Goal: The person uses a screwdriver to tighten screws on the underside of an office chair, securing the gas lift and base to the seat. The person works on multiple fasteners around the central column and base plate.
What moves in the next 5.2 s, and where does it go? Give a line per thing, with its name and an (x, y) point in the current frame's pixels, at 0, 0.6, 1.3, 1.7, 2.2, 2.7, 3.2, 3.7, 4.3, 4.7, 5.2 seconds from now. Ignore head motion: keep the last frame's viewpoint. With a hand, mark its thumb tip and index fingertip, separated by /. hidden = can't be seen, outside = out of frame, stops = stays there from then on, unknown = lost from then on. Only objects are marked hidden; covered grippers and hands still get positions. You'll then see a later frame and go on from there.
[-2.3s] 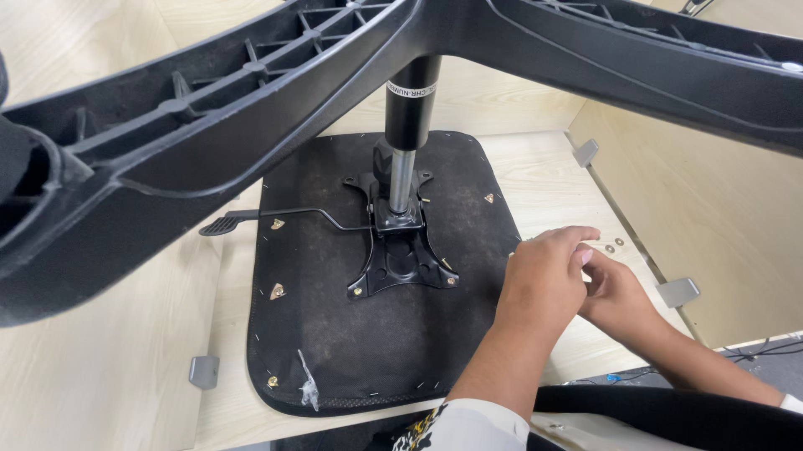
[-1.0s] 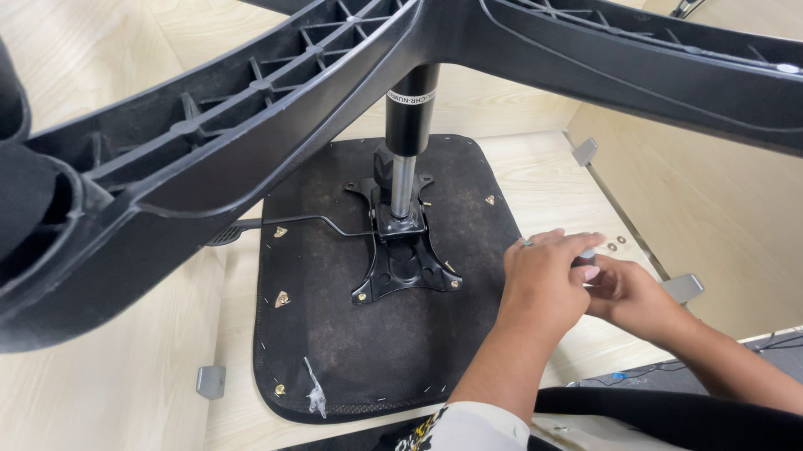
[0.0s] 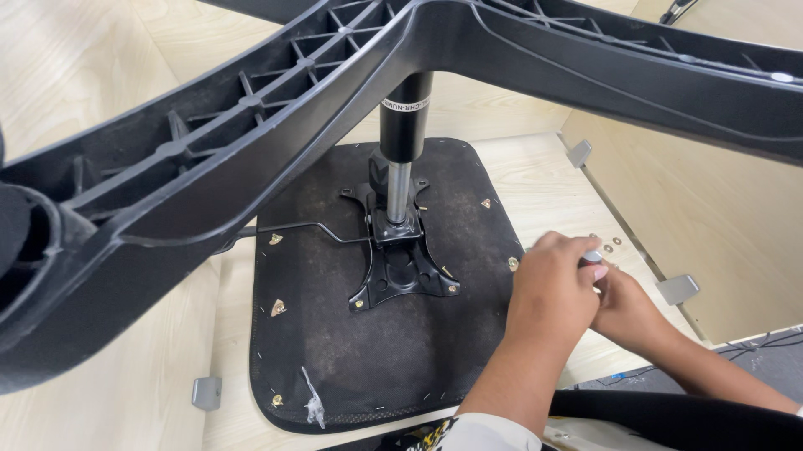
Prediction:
red and black screwdriver: (591, 261) (592, 263) (587, 263) (583, 264) (471, 252) (435, 275) (402, 295) (391, 313) (399, 313) (407, 307) (413, 303)
small brass screw: (447, 272) (447, 272) (447, 272) (447, 272) (447, 272) (447, 272) (447, 272) (447, 272) (443, 252) (440, 239) hidden
left hand: (592, 267)/(595, 247) (593, 263)/(607, 248) (613, 268)/(613, 233) (595, 268)/(585, 235) (488, 250)/(466, 226) (454, 270)/(432, 250) (399, 277)/(374, 274) (373, 297)/(357, 304) (378, 293)/(356, 300) (389, 284)/(360, 293) (391, 282)/(365, 273)
right hand: (568, 304)/(565, 269) (580, 304)/(572, 278) (579, 288)/(568, 260) (558, 330)/(545, 300) (544, 340)/(546, 331) (560, 345)/(536, 333) (549, 340)/(537, 325) (508, 310)/(525, 314) (445, 277)/(448, 268) (446, 234)/(437, 228) (437, 202)/(434, 177)

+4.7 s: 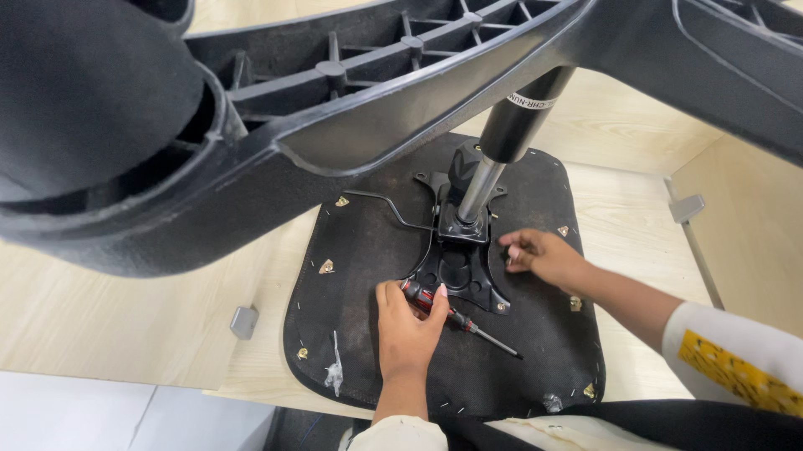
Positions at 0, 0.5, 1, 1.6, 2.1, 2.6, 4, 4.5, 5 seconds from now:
left hand: (444, 290)/(411, 289) (446, 287)/(419, 270) (447, 285)/(424, 270) (447, 284)/(423, 274) (445, 284)/(423, 279) (445, 282)/(423, 279) (400, 300)/(384, 305) (408, 289)/(385, 298) (415, 282)/(395, 289)
right hand: (510, 253)/(501, 244) (506, 218)/(510, 191) (515, 228)/(508, 191) (510, 221)/(501, 190) (511, 223)/(503, 191) (512, 227)/(504, 189) (511, 234)/(504, 238) (509, 216)/(511, 212) (499, 174)/(497, 172)

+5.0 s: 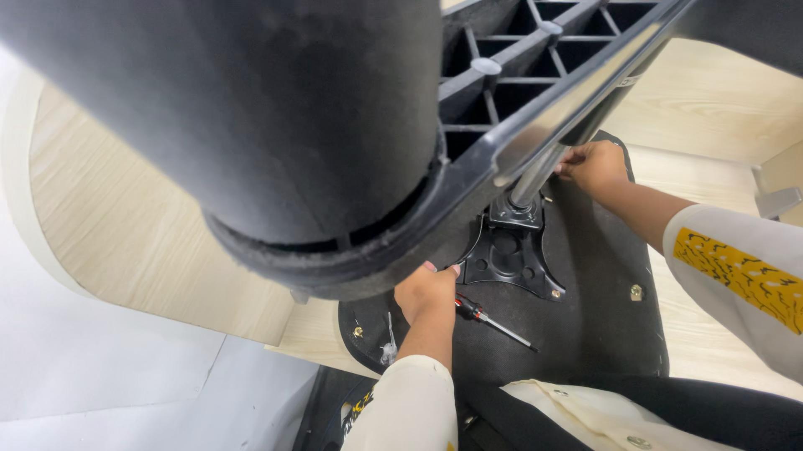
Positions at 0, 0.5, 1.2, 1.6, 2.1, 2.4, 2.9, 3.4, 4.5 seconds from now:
left hand: (455, 268)/(434, 272) (463, 264)/(425, 263) (463, 262)/(435, 264) (460, 265)/(437, 269) (450, 255)/(427, 267) (458, 270)/(428, 258) (521, 129)/(496, 117) (579, 112)/(563, 81) (472, 80)/(456, 108)
right hand: (559, 166)/(557, 164) (562, 165)/(558, 162) (555, 167)/(545, 155) (581, 179)/(557, 165) (557, 168)/(558, 166) (554, 168)/(562, 160) (548, 168)/(559, 167) (556, 179)/(561, 164) (515, 163)/(519, 150)

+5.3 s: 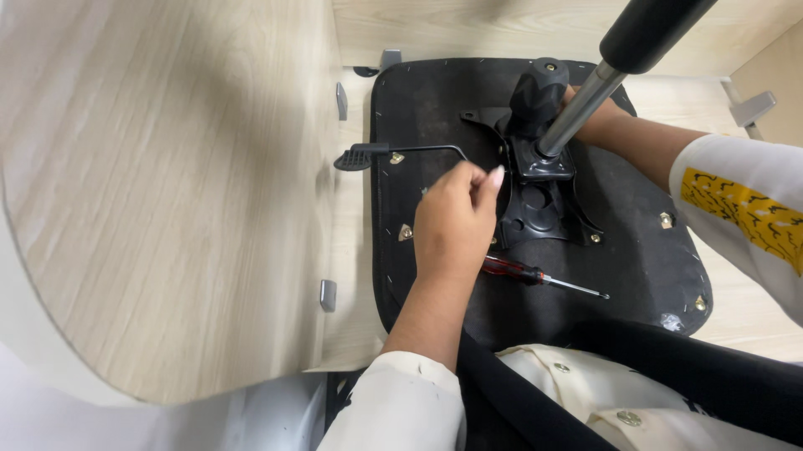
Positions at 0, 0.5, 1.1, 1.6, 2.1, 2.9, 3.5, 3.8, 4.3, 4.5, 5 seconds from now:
red and black screwdriver: (534, 274) (537, 274) (537, 269) (540, 260) (581, 246) (624, 222) (625, 215) (625, 212) stops
left hand: (503, 171)/(486, 188) (501, 274)/(488, 245) (500, 276)/(488, 246) (506, 272)/(489, 245) (554, 271)/(530, 250) (606, 248)/(583, 234) (609, 242)/(582, 226) (611, 241)/(584, 227) (612, 240)/(584, 227) (615, 240)/(589, 227) (618, 238)/(592, 225)
right hand: (556, 112)/(557, 95) (550, 130)/(570, 107) (559, 121)/(565, 105) (554, 121)/(556, 99) (561, 110)/(551, 101) (548, 105)/(554, 93) (550, 103)/(556, 95) (552, 103)/(554, 99) (552, 104)/(546, 98) stops

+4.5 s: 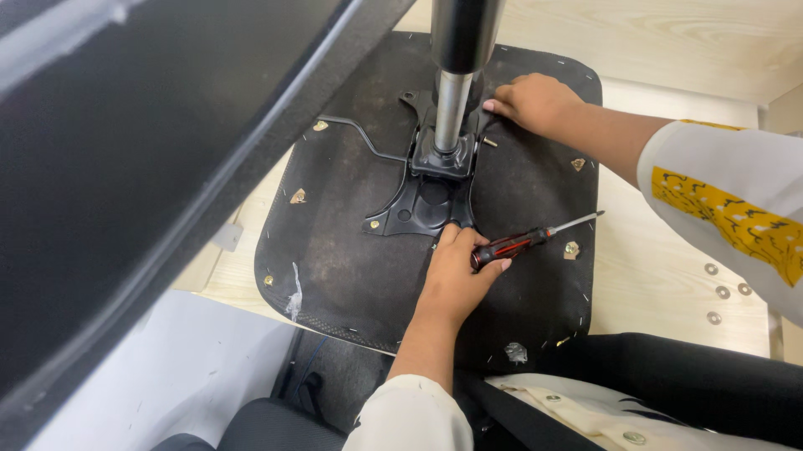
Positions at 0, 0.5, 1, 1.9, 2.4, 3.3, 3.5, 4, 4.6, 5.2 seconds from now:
red and black screwdriver: (529, 238) (529, 238) (528, 233) (566, 79) (558, 54) (553, 60) (549, 79) (552, 93) (550, 83) (554, 80)
small brass screw: hidden hidden (498, 112) (498, 112) (498, 112) (505, 120) (510, 128) (512, 124) (514, 119) (511, 115)
left hand: (506, 267)/(486, 247) (505, 264)/(485, 247) (506, 252)/(487, 236) (577, 164)/(548, 105) (537, 210)/(524, 179) (527, 191)/(519, 162) (522, 164)/(517, 134) (519, 149)/(512, 117) (518, 152)/(511, 121) (519, 156)/(511, 125)
right hand: (488, 107)/(500, 104) (494, 109)/(495, 101) (497, 94)/(513, 102) (550, 94)/(555, 73) (567, 34)/(583, 25) (544, 59)/(569, 17) (552, 48)/(565, 26) (564, 45)/(591, 51) (551, 59)/(581, 61) (553, 59)/(602, 60)

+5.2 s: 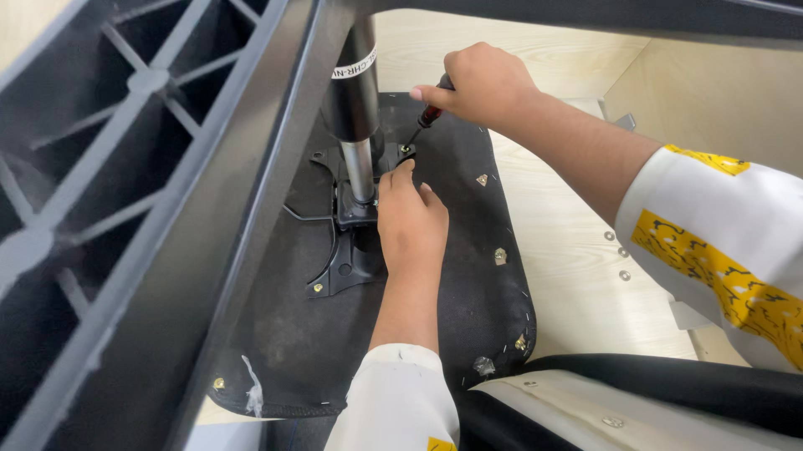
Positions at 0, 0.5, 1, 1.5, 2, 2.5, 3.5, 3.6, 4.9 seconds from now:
red and black screwdriver: (432, 113) (428, 112) (412, 112) (424, 117) (426, 118) (422, 114) (425, 114) (426, 104) (425, 104)
right hand: (425, 96)/(465, 89) (423, 88)/(455, 84) (410, 105)/(431, 85) (419, 96)/(452, 91) (421, 109)/(443, 83) (417, 103)/(450, 85) (417, 96)/(449, 93) (413, 101)/(428, 72) (417, 88)/(438, 78)

